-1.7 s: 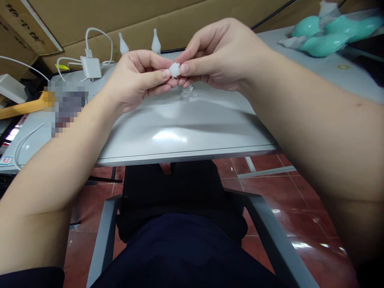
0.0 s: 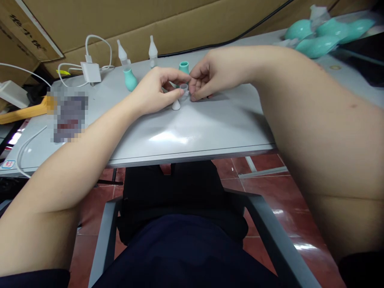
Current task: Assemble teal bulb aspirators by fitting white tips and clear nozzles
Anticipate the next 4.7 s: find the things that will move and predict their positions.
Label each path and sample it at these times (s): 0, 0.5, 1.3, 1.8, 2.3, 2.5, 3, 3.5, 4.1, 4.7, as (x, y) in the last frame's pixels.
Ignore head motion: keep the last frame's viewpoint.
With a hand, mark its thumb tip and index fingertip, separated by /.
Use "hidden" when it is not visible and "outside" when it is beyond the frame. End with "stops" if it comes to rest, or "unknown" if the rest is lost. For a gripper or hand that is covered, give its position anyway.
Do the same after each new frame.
clear plastic nozzle: (184, 91) (178, 91) (173, 77) (172, 77) (170, 77) (169, 76) (168, 74) (169, 70) (169, 73) (169, 75)
left hand: (180, 95)/(186, 86) (174, 84)/(177, 86) (167, 70)/(167, 69) (168, 68)/(166, 69) (168, 71)/(166, 68) (168, 66)/(164, 66) (175, 63)/(165, 65) (178, 70)/(170, 62) (170, 71)/(170, 63) (167, 74)/(170, 64)
right hand: (196, 97)/(193, 97) (187, 94)/(185, 89) (168, 83)/(179, 69) (169, 84)/(178, 67) (169, 82)/(176, 70) (167, 80)/(173, 68) (166, 74)/(176, 67) (167, 71)/(175, 62) (170, 75)/(174, 63) (168, 77)/(176, 68)

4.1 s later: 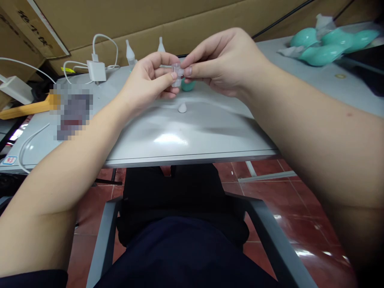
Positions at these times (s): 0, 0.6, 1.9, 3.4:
left hand: (177, 73)/(178, 65) (174, 76)/(178, 66) (174, 74)/(178, 58) (177, 77)/(176, 77)
right hand: (178, 76)/(183, 64) (176, 79)/(184, 70) (177, 82)/(179, 51) (173, 88)/(174, 71)

